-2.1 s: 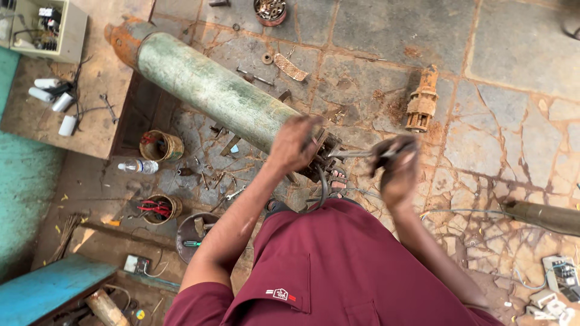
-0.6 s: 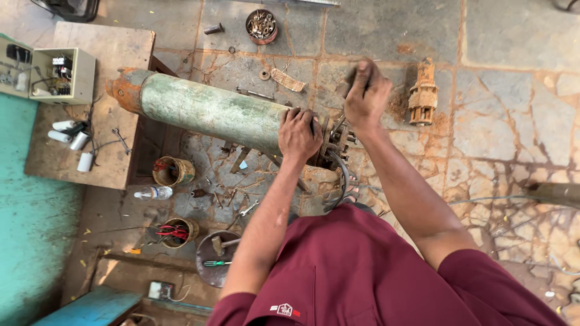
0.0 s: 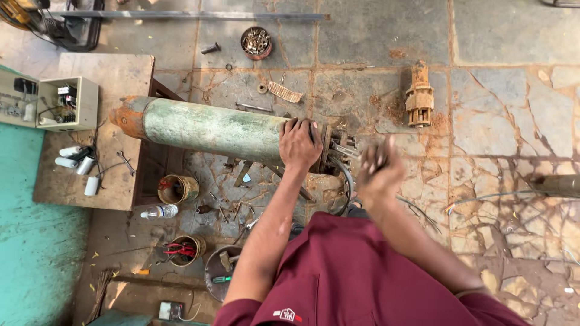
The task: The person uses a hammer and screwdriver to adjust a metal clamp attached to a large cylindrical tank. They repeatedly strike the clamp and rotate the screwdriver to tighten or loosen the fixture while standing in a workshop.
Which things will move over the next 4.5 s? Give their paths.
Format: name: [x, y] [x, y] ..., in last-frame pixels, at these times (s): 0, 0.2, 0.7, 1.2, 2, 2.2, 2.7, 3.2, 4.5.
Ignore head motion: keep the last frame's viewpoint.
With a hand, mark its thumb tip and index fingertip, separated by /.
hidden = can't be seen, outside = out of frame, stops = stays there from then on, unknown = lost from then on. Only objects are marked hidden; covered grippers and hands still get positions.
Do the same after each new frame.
large green metal pump cylinder: [228, 131] [232, 132] [226, 133] [227, 129] [235, 144] [236, 144] [229, 123] [220, 136] [236, 152]
long steel wrench: [355, 155] [344, 166] [342, 156] [362, 105] [351, 161] [351, 161] [353, 147] [368, 112] [369, 160]
left hand: [312, 123]/[309, 124] [315, 125]/[311, 125] [318, 129]/[316, 121] [320, 131]/[318, 125] [321, 130]/[320, 121] [322, 129]/[320, 120] [321, 122]/[320, 110] [332, 135]/[324, 125] [332, 138]/[328, 135]
right hand: [390, 143]/[385, 152] [355, 182]/[355, 182] [352, 182]/[343, 188] [373, 45]/[373, 51] [360, 176]/[363, 190] [360, 179]/[359, 185] [362, 191]/[361, 183] [391, 52]/[378, 71] [390, 148]/[379, 163]

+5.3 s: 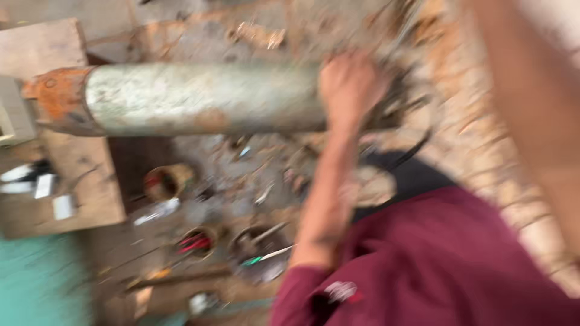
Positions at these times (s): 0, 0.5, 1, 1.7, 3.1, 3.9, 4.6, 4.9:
large green metal pump cylinder: [222, 99] [212, 119] [215, 116] [249, 118] [235, 139] [239, 146] [247, 134] [249, 143]
long steel wrench: [408, 25] [386, 58] [354, 66] [424, 37] [420, 94] [409, 120] [416, 53] [441, 116]
left hand: [381, 71]/[366, 67] [344, 136]/[355, 127] [333, 159]/[343, 141] [377, 131]/[376, 116] [357, 89]/[344, 95] [359, 95]/[347, 87] [363, 93]/[352, 81] [361, 96]/[355, 85]
right hand: outside/[406, 12] outside/[388, 0] [349, 10]/[353, 21] outside/[462, 1] [466, 58]/[448, 76] [423, 132]/[418, 128] outside [480, 79]/[489, 103]

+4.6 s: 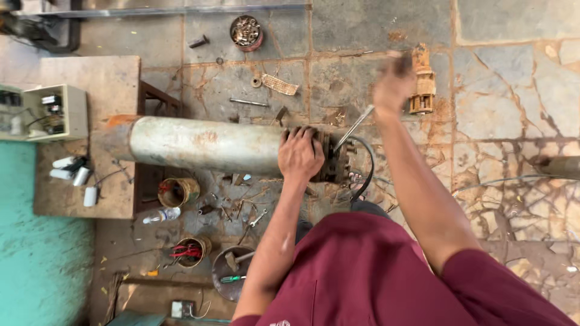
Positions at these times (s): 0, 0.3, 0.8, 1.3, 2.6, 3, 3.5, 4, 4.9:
large green metal pump cylinder: [222, 147] [221, 154] [219, 155] [214, 145] [207, 158] [208, 133] [224, 154] [222, 174] [218, 167]
long steel wrench: [364, 115] [358, 166] [339, 166] [346, 164] [339, 111] [340, 128] [375, 126] [376, 213] [348, 223]
left hand: [315, 136]/[311, 125] [313, 138]/[313, 128] [310, 131]/[307, 130] [312, 128]/[309, 119] [310, 188]/[320, 180] [294, 194]/[299, 183] [326, 194]/[329, 183] [330, 199]/[333, 185] [317, 161]/[310, 161]
right hand: [383, 56]/[378, 60] [389, 146]/[392, 165] [339, 188]/[347, 194] [375, 218]/[360, 202] [328, 66]/[336, 71] [341, 88]/[340, 98] [416, 94]/[396, 105] [443, 204]/[414, 196] [349, 246]/[353, 246]

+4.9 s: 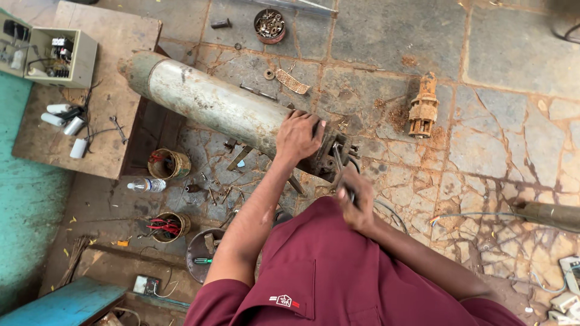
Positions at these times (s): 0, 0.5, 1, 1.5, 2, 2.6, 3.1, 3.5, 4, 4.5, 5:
large green metal pump cylinder: [234, 111] [233, 110] [231, 118] [228, 119] [229, 118] [233, 126] [231, 125] [229, 127] [229, 122] [228, 108] [238, 101]
long steel wrench: [342, 168] [358, 108] [346, 161] [338, 157] [357, 120] [358, 153] [349, 144] [352, 137] [360, 128] [360, 122] [359, 119]
left hand: [322, 121]/[315, 124] [322, 121]/[318, 120] [320, 120]/[316, 120] [325, 124]/[322, 116] [328, 125]/[328, 116] [324, 119]/[322, 109] [324, 117]/[322, 109] [325, 121]/[323, 111] [329, 118]/[327, 106] [344, 128]/[337, 118] [337, 137]/[337, 120]
right hand: [340, 186]/[342, 192] [390, 52]/[376, 62] [358, 173]/[360, 187] [334, 180]/[345, 191] [386, 56]/[377, 73] [389, 148]/[389, 167] [360, 153]/[368, 162] [362, 130]/[367, 139] [376, 136]/[378, 148] unknown

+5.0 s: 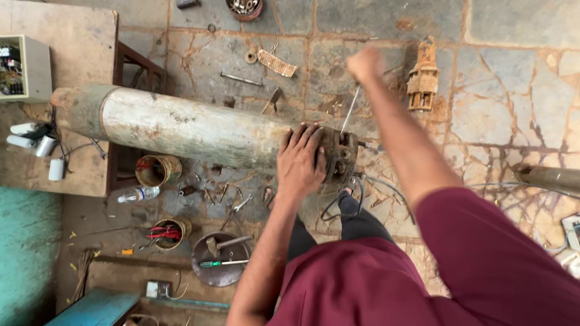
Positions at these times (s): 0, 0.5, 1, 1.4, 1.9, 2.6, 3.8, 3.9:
large green metal pump cylinder: [207, 131] [221, 140] [217, 159] [213, 153] [211, 136] [219, 141] [230, 146] [227, 146]
long steel wrench: [352, 106] [347, 107] [369, 209] [352, 213] [339, 202] hidden [344, 174] [342, 174]
left hand: [324, 154]/[322, 133] [327, 180]/[334, 165] [324, 177]/[331, 169] [309, 141]/[309, 132] [311, 132]/[309, 119] [323, 121]/[319, 115] [319, 166]/[351, 149] [323, 165]/[352, 148]
right hand: [353, 62]/[362, 66] [368, 60]/[366, 69] [427, 209]/[407, 218] [350, 258]/[362, 259] [353, 250]/[343, 250] [438, 99]/[420, 121] [343, 182]/[340, 177] [343, 183]/[339, 183]

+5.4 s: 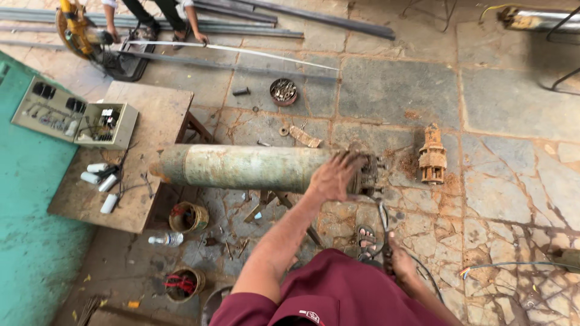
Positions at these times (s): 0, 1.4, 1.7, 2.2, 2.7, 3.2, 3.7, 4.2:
large green metal pump cylinder: [263, 168] [264, 155] [263, 159] [264, 159] [264, 159] [233, 153] [240, 168] [247, 149]
long steel wrench: [385, 226] [365, 176] [363, 167] [386, 172] [373, 159] [363, 149] [360, 152] [364, 157]
left hand: [352, 200]/[363, 154] [344, 154]/[340, 147] [347, 157]/[339, 146] [353, 159]/[346, 154] [362, 166]/[354, 159] [321, 211]/[328, 213] [327, 202]/[340, 196] [312, 209]/[325, 200]
right hand: [390, 232]/[385, 252] [363, 175]/[364, 182] [370, 174]/[372, 179] [436, 195]/[432, 186] [412, 106]/[418, 104] [382, 81]/[378, 98] [373, 92]/[372, 111] [372, 119]/[372, 129]

